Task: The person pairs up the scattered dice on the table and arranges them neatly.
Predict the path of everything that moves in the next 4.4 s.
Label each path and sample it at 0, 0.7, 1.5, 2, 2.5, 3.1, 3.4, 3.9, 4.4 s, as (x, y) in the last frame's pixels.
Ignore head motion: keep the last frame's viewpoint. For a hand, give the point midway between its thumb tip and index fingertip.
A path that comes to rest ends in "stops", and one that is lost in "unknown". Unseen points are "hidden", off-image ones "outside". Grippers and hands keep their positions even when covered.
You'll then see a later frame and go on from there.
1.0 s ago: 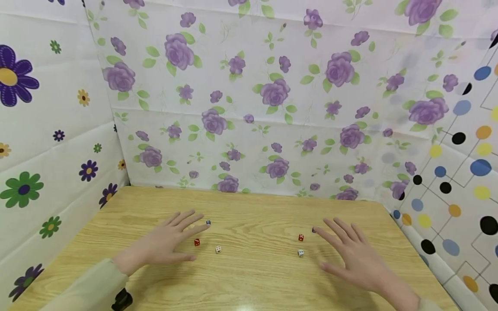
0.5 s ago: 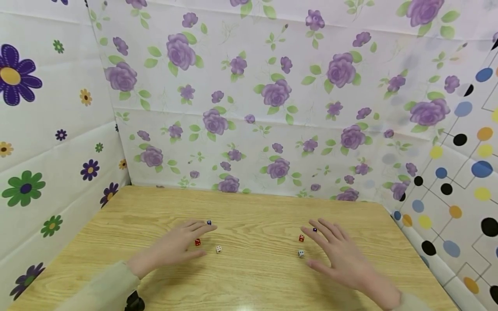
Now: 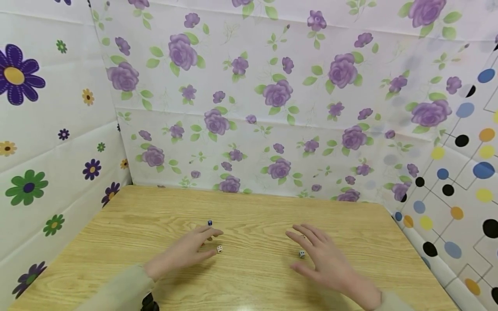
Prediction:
white die: (219, 249) (220, 249) (221, 253) (230, 262) (240, 270) (250, 277) (250, 280) stops
left hand: (218, 240) (218, 247) (220, 251) (229, 260) (238, 269) (246, 276) (247, 279) stops
right hand: (285, 244) (273, 253) (268, 258) (268, 260) (265, 264) (256, 273) (253, 277) (250, 281) (250, 282)

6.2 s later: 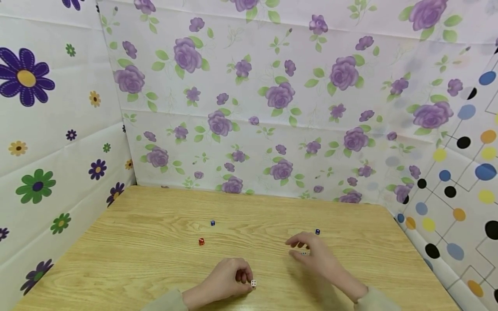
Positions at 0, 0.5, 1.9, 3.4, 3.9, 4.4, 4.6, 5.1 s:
white die: (303, 253) (303, 253) (303, 254) (280, 272) (275, 274) (269, 277) (267, 277) (264, 278)
right hand: (284, 246) (298, 241) (299, 252) (277, 270) (272, 274) (267, 276) stops

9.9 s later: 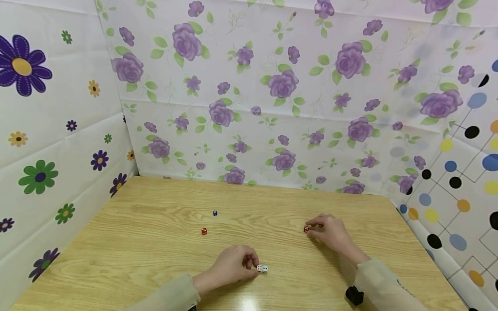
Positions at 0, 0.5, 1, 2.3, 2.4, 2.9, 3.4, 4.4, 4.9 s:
red die: (307, 229) (306, 228) (297, 232) (267, 250) stops
left hand: (255, 267) (255, 266) (255, 267) (254, 266) (255, 267) (255, 267) (255, 267) (224, 241) (203, 227)
right hand: (302, 226) (301, 228) (293, 232) (264, 249) stops

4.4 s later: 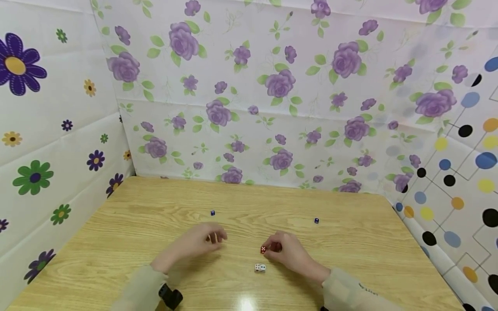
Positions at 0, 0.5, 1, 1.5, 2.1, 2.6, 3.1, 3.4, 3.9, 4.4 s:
red die: (202, 231) (202, 231) (202, 230) (202, 230) (216, 232) (231, 237) (242, 241) (248, 243) (256, 247) (258, 248)
left hand: (222, 240) (200, 227) (200, 229) (200, 229) (214, 231) (229, 236) (239, 239) (245, 241) (252, 245) (254, 246)

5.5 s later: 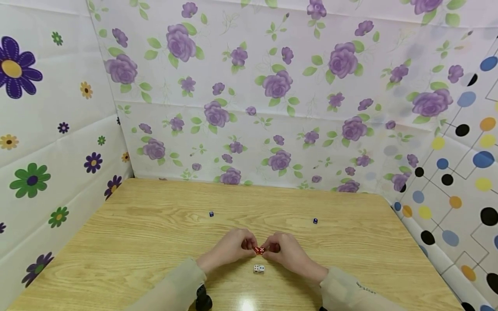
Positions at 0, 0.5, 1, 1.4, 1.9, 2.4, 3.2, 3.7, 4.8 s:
blue die: (211, 213) (211, 213) (211, 213) (211, 213) hidden hidden (211, 214) (213, 214) (233, 222)
left hand: (253, 249) (253, 249) (254, 248) (252, 247) (232, 223) (215, 207) (209, 213) (211, 214) (230, 221)

